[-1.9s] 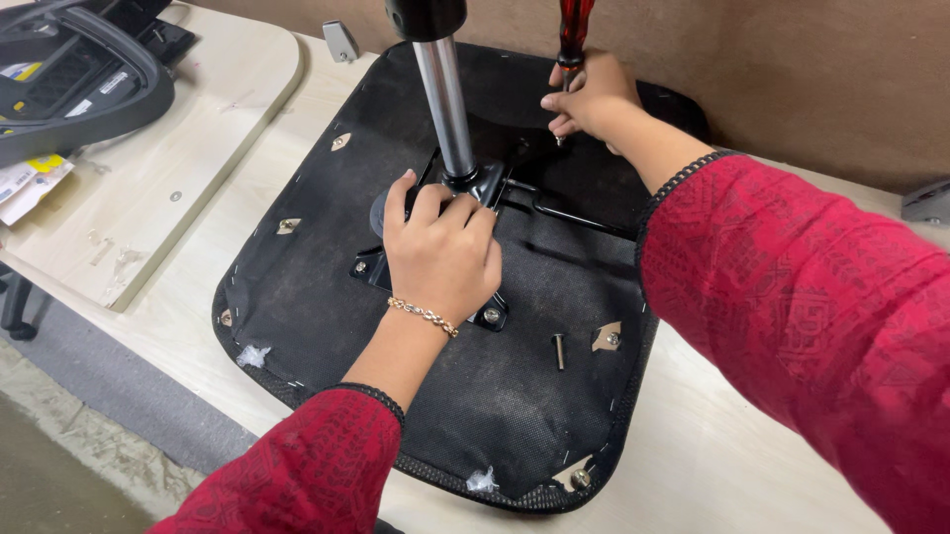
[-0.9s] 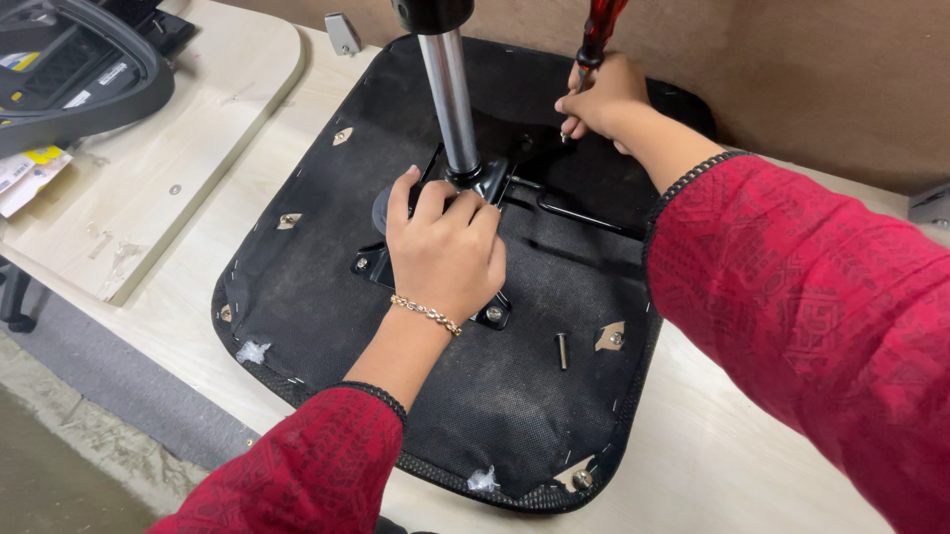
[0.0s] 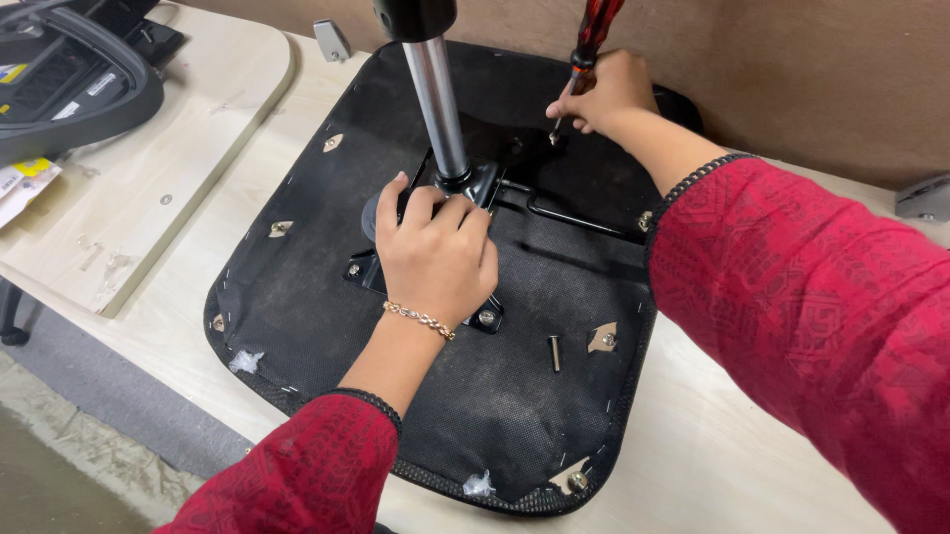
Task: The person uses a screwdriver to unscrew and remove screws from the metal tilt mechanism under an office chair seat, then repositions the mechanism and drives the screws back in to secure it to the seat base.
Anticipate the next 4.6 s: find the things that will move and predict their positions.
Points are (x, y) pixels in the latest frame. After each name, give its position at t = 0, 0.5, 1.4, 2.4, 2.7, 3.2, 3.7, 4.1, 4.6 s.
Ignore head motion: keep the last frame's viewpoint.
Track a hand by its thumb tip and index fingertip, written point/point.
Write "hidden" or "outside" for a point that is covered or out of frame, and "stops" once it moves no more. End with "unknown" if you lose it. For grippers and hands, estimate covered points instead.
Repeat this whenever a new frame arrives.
red and black screwdriver: (588, 47) (592, 53) (581, 58) (565, 47) (556, 38) (558, 55) (544, 60) stops
silver screw: (552, 138) (551, 140) (550, 144) (541, 137) (541, 138) (533, 137) stops
left hand: (481, 230)/(476, 219) (481, 228)/(477, 221) (498, 196)/(485, 196) (569, 25)/outside (585, 40)/(554, 3) (557, 71)/(551, 37) (560, 74)/(533, 33) (551, 71)/(539, 19) (565, 83)/(542, 17)
right hand: (553, 109)/(567, 105) (562, 108)/(560, 105) (549, 109)/(578, 107) (548, 86)/(550, 52) (545, 101)/(563, 73) (550, 99)/(557, 49) (545, 106)/(549, 82) (543, 106)/(555, 80) (539, 106)/(570, 77)

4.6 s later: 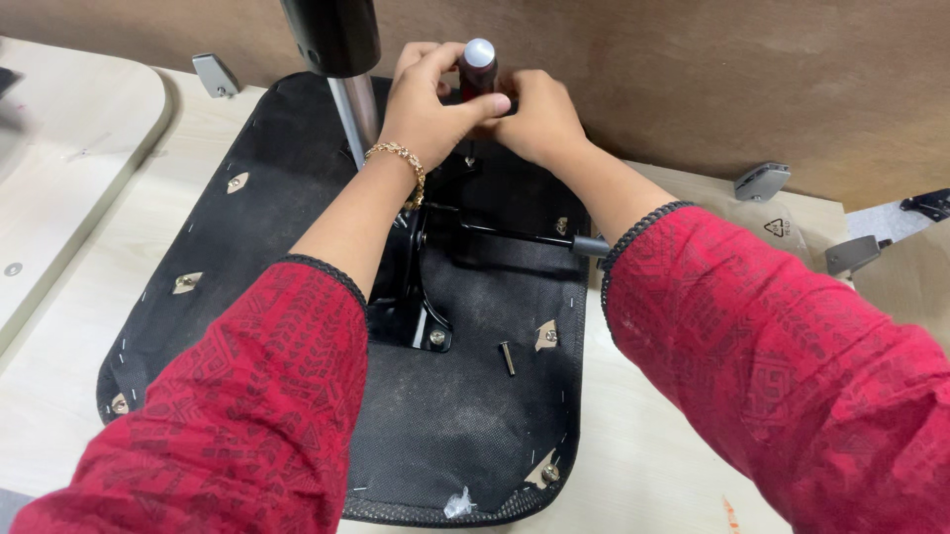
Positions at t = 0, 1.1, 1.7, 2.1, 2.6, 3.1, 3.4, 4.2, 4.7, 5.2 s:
red and black screwdriver: (477, 83) (468, 77) (488, 84) (479, 82) (472, 88) (472, 81) (473, 85) (484, 91) (488, 92) (486, 100)
left hand: (500, 107)/(474, 48) (479, 88)/(461, 47) (516, 93)/(491, 53) (508, 91)/(481, 42) (503, 101)/(485, 57) (496, 96)/(478, 48) (504, 96)/(484, 57) (499, 101)/(483, 60) (515, 111)/(485, 66) (519, 117)/(490, 71)
right hand: (475, 127)/(499, 101) (474, 126)/(482, 108) (475, 121)/(490, 110) (475, 123)/(499, 101) (461, 131)/(480, 92) (466, 128)/(474, 108) (469, 124)/(491, 92) (487, 125)/(495, 102) (489, 127)/(502, 111) (484, 132)/(492, 112)

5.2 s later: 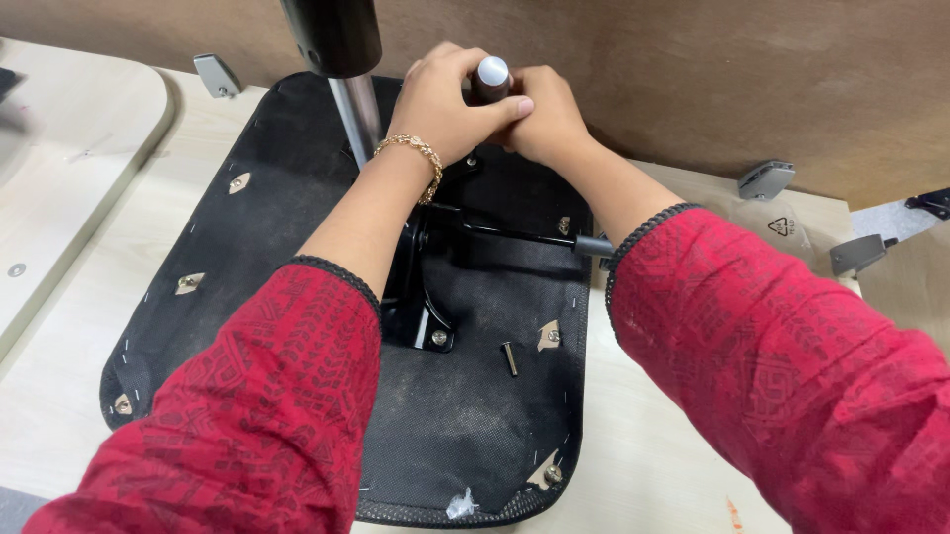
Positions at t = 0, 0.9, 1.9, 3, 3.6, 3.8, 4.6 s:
red and black screwdriver: (488, 95) (483, 85) (542, 105) (648, 318) (552, 344) (506, 338) (295, 179)
silver screw: (509, 357) (509, 357) (509, 357) hidden hidden hidden (278, 191)
left hand: (521, 112)/(492, 65) (497, 98)/(479, 58) (436, 128)/(457, 87) (522, 373)/(512, 344) (429, 401)/(452, 384) (337, 362)/(347, 349) (287, 204)/(286, 194)
right hand: (486, 128)/(494, 108) (482, 123)/(484, 99) (495, 114)/(534, 115) (617, 309)/(637, 292) (541, 331)/(558, 320) (498, 326)/(515, 313) (271, 201)/(269, 163)

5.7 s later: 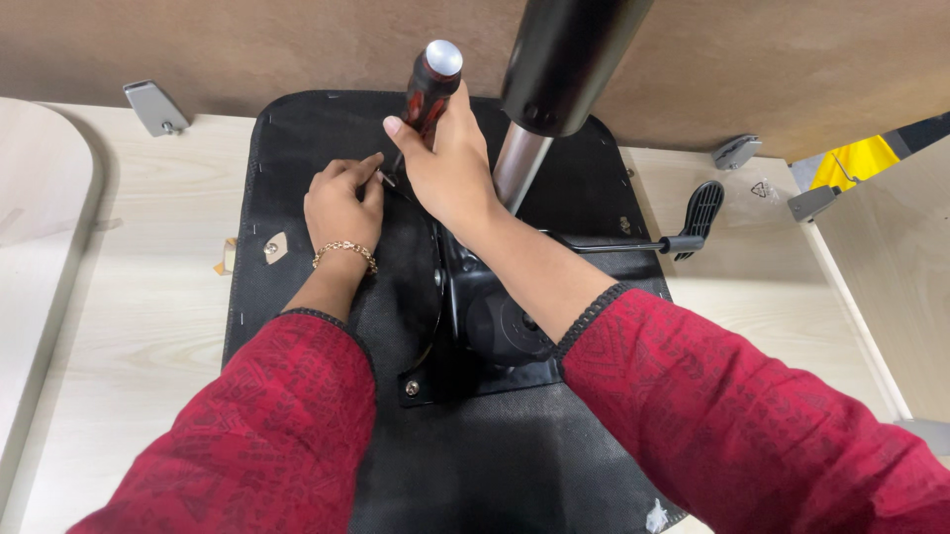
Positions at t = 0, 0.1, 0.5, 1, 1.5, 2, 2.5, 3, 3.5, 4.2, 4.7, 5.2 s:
red and black screwdriver: (423, 107) (427, 105) (432, 106) (430, 106) (435, 104) (414, 115) (422, 107) (417, 107) (396, 135) (388, 132) (388, 135) (395, 149)
left hand: (377, 176)/(381, 157) (378, 177)/(383, 159) (380, 173)/(385, 153) (388, 180)/(390, 161) (377, 184)/(388, 158) (375, 190)/(396, 162) (378, 194)/(382, 172) (380, 195)/(386, 176) (376, 200)/(383, 175) (376, 203)/(386, 169) (382, 204)/(377, 162) (383, 202)/(390, 176)
right hand: (391, 120)/(427, 78) (399, 116)/(430, 102) (409, 111)/(441, 95) (401, 113)/(427, 86) (408, 112)/(436, 89) (409, 141)/(422, 89) (405, 131)/(420, 78) (403, 136)/(420, 78) (357, 156)/(388, 128) (385, 165)/(388, 128) (359, 153)/(379, 128) (381, 177)/(382, 147)

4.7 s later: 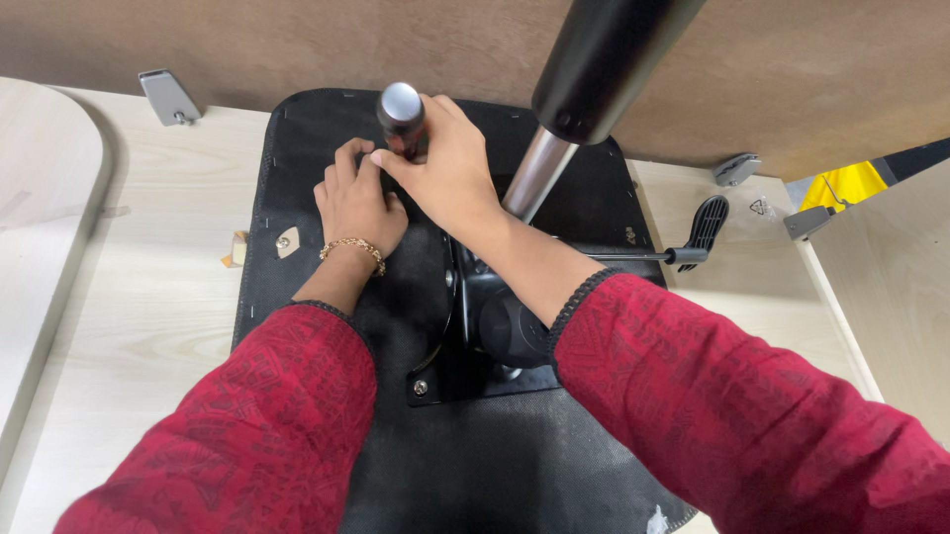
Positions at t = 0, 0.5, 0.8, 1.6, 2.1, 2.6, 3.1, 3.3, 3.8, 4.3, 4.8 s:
red and black screwdriver: (404, 133) (408, 148) (410, 154) (419, 141) (427, 104) (440, 100) (425, 97) (417, 103) (373, 101) (398, 94) (396, 101)
left hand: (389, 202)/(386, 161) (390, 201)/(398, 175) (401, 202)/(393, 173) (378, 195)/(387, 169) (373, 195)/(390, 173) (376, 199)/(398, 179) (381, 187)/(383, 150) (409, 156)/(388, 104) (390, 133)/(372, 113) (390, 132)/(384, 98) (409, 137)/(403, 112)
right hand: (374, 150)/(396, 126) (393, 175)/(395, 146) (379, 176)/(393, 159) (404, 142)/(408, 108) (407, 131)/(412, 118) (417, 119)/(426, 98) (401, 126)/(417, 95) (382, 139)/(405, 107) (399, 120)/(394, 87) (385, 128)/(407, 96) (377, 137)/(393, 88)

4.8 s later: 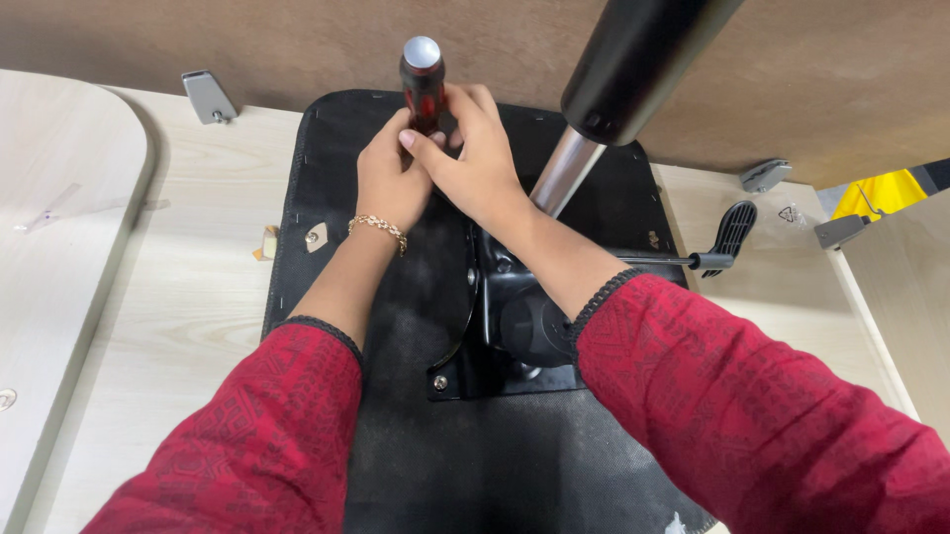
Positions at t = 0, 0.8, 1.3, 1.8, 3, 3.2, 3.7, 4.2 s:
red and black screwdriver: (425, 104) (422, 122) (437, 126) (416, 126) (410, 136) (424, 175) (492, 290) (626, 411)
left hand: (436, 139)/(431, 114) (441, 148)/(418, 119) (437, 153)/(431, 118) (421, 154)/(415, 132) (412, 167)/(385, 94) (412, 197)/(377, 116) (442, 283)/(425, 244) (496, 361)/(476, 322)
right hand: (406, 139)/(423, 92) (395, 142)/(421, 101) (409, 151)/(421, 97) (393, 152)/(435, 117) (408, 169)/(417, 121) (409, 185)/(432, 143) (477, 304)/(460, 268) (576, 429)/(601, 380)

